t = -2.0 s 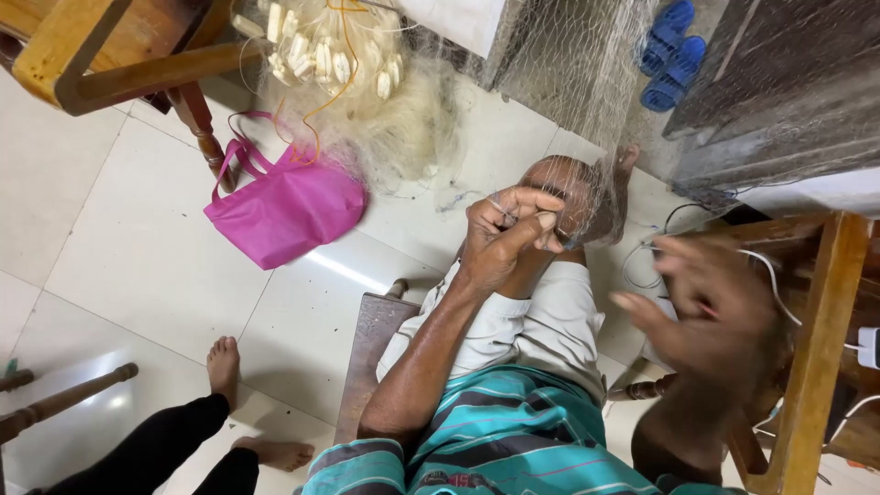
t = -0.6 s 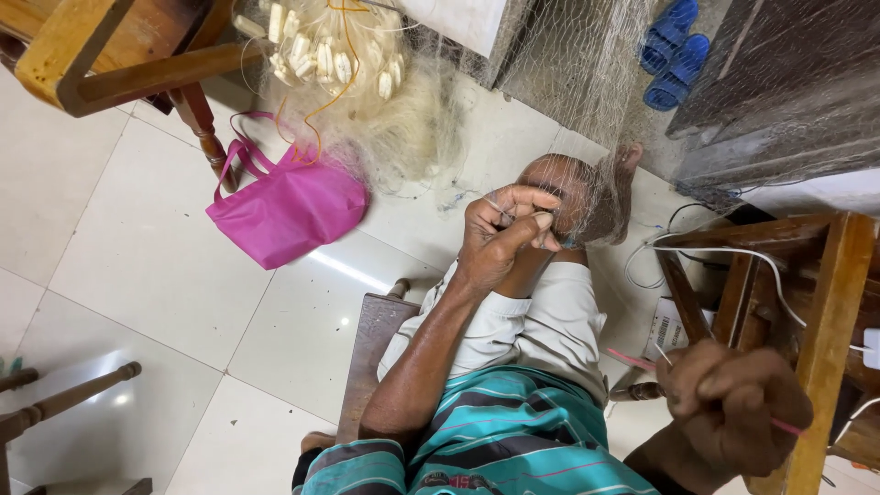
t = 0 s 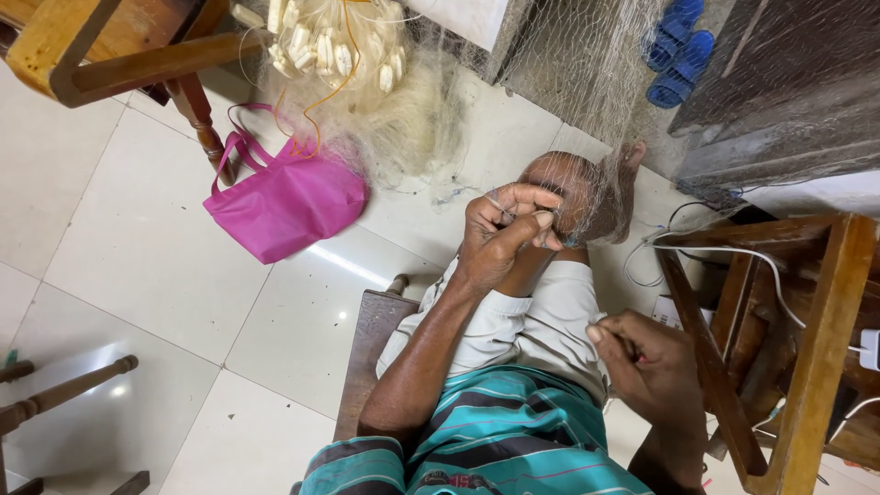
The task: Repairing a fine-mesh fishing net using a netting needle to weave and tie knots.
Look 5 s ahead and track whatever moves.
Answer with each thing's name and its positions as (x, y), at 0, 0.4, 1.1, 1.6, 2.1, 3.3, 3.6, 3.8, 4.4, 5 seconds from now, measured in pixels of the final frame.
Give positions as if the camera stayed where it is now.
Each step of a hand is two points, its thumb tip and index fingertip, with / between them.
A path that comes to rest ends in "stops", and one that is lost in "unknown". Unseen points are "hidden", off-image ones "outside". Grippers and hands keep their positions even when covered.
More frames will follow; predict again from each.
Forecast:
pink netting needle: (635, 360) (639, 401) (803, 348) (803, 347) (787, 277) (764, 207) (781, 214) (790, 227) (759, 283) (649, 228)
left hand: (547, 215)/(558, 206) (547, 215)/(558, 208) (553, 218)/(557, 211) (559, 219)/(561, 214) (548, 216)/(550, 210) (536, 221)/(538, 219) (533, 218)/(535, 217) (525, 217)/(524, 215) (500, 195)/(512, 191) (494, 200)/(516, 198)
right hand: (591, 333)/(594, 348) (582, 376)/(613, 396) (771, 354)/(757, 362) (778, 351)/(764, 354) (811, 260)/(832, 294) (801, 186)/(822, 213) (803, 180)/(827, 212) (797, 193)/(812, 211) (751, 240)/(732, 238) (599, 208)/(616, 170)

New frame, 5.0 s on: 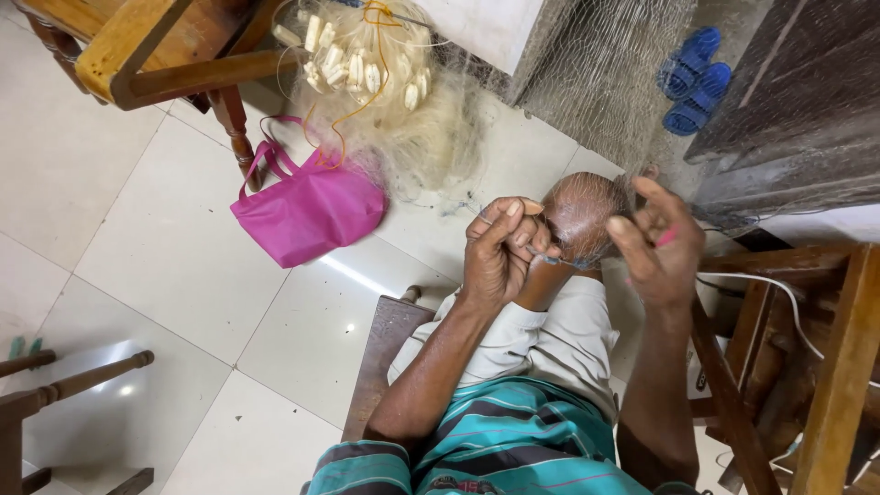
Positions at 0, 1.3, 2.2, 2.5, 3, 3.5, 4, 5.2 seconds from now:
pink netting needle: (665, 239) (713, 235) (760, 238) (749, 187) (705, 178) (700, 157) (637, 186) (747, 397)
fine-mesh fishing net: (605, 121) (624, 114) (621, 96) (616, 106) (611, 103) (613, 101) (614, 99) (608, 111)
left hand: (517, 206)/(537, 205) (523, 211)/(526, 206) (542, 190)/(555, 189) (544, 190)/(557, 189) (548, 197)/(563, 198) (552, 199)/(568, 202) (558, 201)/(566, 198) (548, 197)/(562, 197)
right hand: (617, 219)/(634, 184) (682, 199)/(690, 207) (810, 204)/(793, 181) (759, 190)/(729, 195) (667, 177)/(628, 169) (635, 172)/(629, 180) (577, 208)/(574, 189) (737, 371)/(731, 393)

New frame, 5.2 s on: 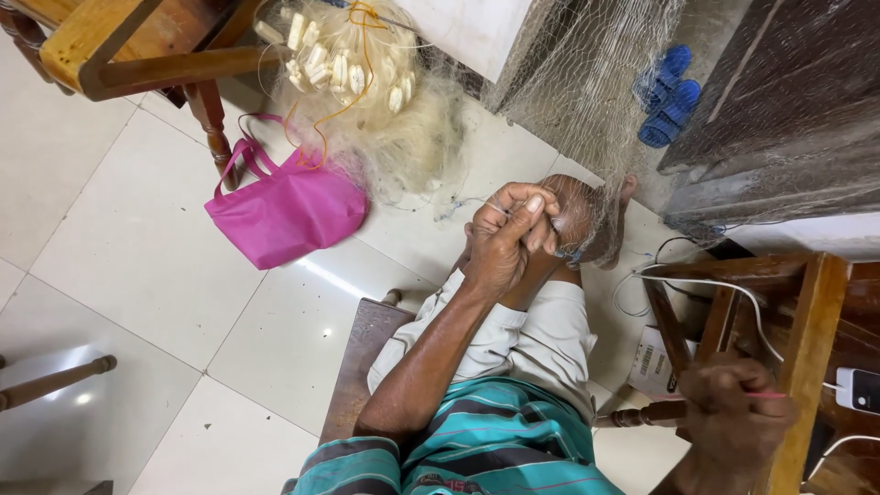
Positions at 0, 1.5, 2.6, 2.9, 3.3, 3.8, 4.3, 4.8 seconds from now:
pink netting needle: (722, 397) (647, 271) (584, 302) (561, 306) (554, 307) (562, 313) (537, 311) (567, 293)
left hand: (537, 201)/(550, 201) (541, 208)/(554, 202) (535, 220)/(545, 202) (537, 218)/(548, 204) (538, 212)/(548, 201) (546, 217)/(545, 197) (546, 215)/(536, 198) (539, 203)/(536, 197)
right hand: (713, 372)/(708, 393) (613, 245)/(615, 241) (542, 270)/(538, 270) (527, 269)/(524, 272) (516, 278)/(513, 281) (521, 278)/(516, 283) (496, 272)/(493, 278) (524, 263)/(517, 270)

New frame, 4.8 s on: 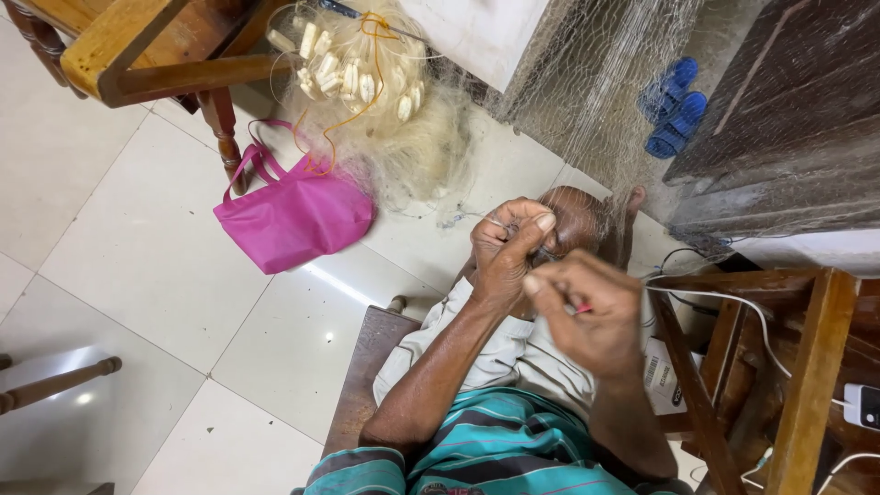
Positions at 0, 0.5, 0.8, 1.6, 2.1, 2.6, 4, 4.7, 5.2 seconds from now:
pink netting needle: (580, 309) (641, 203) (604, 231) (592, 226) (550, 292) (675, 239) (826, 392) (812, 413) (743, 353)
fine-mesh fishing net: (604, 124) (603, 122) (603, 122) (603, 123) (608, 120) (603, 129) (618, 127) (628, 127) (629, 128)
left hand: (552, 218)/(548, 212) (543, 220)/(543, 222) (547, 221)/(544, 216) (565, 232)/(563, 226) (573, 235)/(572, 230) (573, 233)/(573, 231) (575, 236)/(572, 236) (579, 234)/(577, 234) (583, 240)/(579, 234)
right hand: (537, 278)/(530, 285) (635, 212)/(625, 174) (585, 226)/(585, 215) (559, 212)/(567, 198) (502, 320)/(501, 335) (603, 240)/(600, 245) (850, 379)/(834, 356) (782, 381)/(810, 406) (851, 353)/(847, 359)

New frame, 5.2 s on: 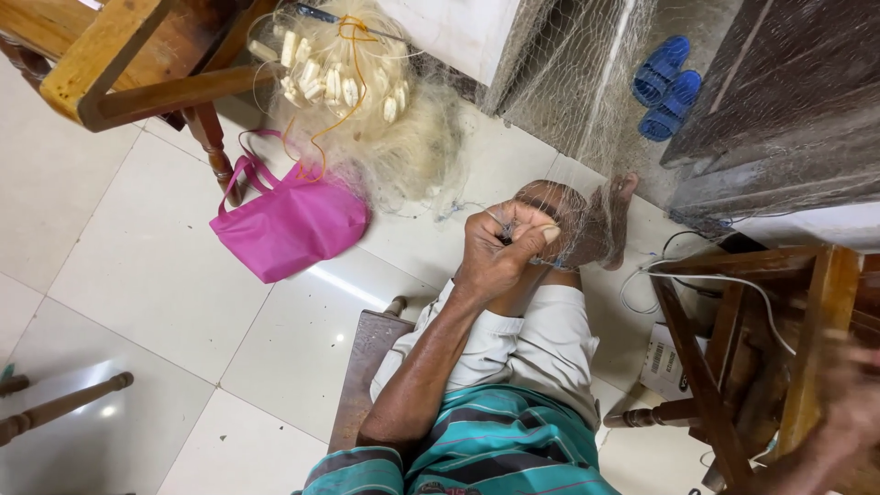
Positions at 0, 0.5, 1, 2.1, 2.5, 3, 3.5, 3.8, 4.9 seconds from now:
pink netting needle: (733, 338) (622, 258) (614, 285) (590, 299) (584, 303) (585, 307) (600, 314) (621, 312) (604, 225)
fine-mesh fishing net: (597, 114) (599, 114) (591, 121) (556, 128) (559, 129) (572, 125) (575, 126) (572, 123) (562, 123)
left hand: (558, 232)/(554, 226) (555, 232)/(549, 228) (554, 238)/(551, 233) (532, 258)/(539, 231) (532, 257)/(540, 230) (532, 237)/(537, 230) (533, 232)/(533, 230) (528, 224)/(531, 221) (519, 227)/(524, 230)
right hand: (851, 332)/(848, 338) (566, 252)/(580, 219) (575, 268)/(572, 266) (550, 276)/(552, 276) (545, 281)/(545, 281) (544, 285)/(543, 287) (558, 290)/(556, 290) (573, 287)/(574, 283) (603, 232)/(599, 204)

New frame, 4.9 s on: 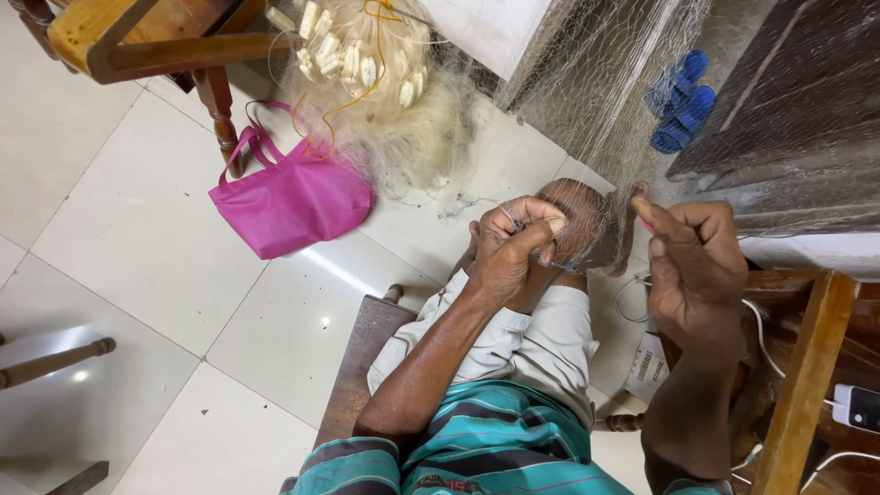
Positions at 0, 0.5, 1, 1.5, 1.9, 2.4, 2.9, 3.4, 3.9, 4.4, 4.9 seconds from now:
pink netting needle: (649, 227) (691, 216) (658, 228) (688, 216) (655, 227) (661, 225) (636, 225) (618, 231) (580, 246) (684, 261) (696, 243)
fine-mesh fishing net: (612, 120) (610, 117) (612, 120) (612, 121) (613, 124) (615, 120) (613, 118) (609, 119) (631, 117) (620, 123) (621, 124)
left hand: (554, 222)/(559, 226) (560, 228)/(565, 231) (571, 230)/(573, 237) (573, 233)/(577, 234) (574, 233)/(577, 235) (579, 236)/(580, 239) (583, 248)/(587, 237) (583, 250)/(589, 241) (585, 247)/(591, 241) (575, 239)/(575, 240) (575, 236)/(576, 237)
right hand: (645, 233)/(648, 205) (649, 218)/(628, 209) (612, 223)/(610, 221) (647, 220)/(626, 208) (635, 227)/(619, 204) (616, 227)/(624, 226) (606, 222)/(624, 223) (594, 235)/(612, 223) (507, 278)/(516, 295) (609, 281)/(602, 266) (633, 250)/(637, 255)

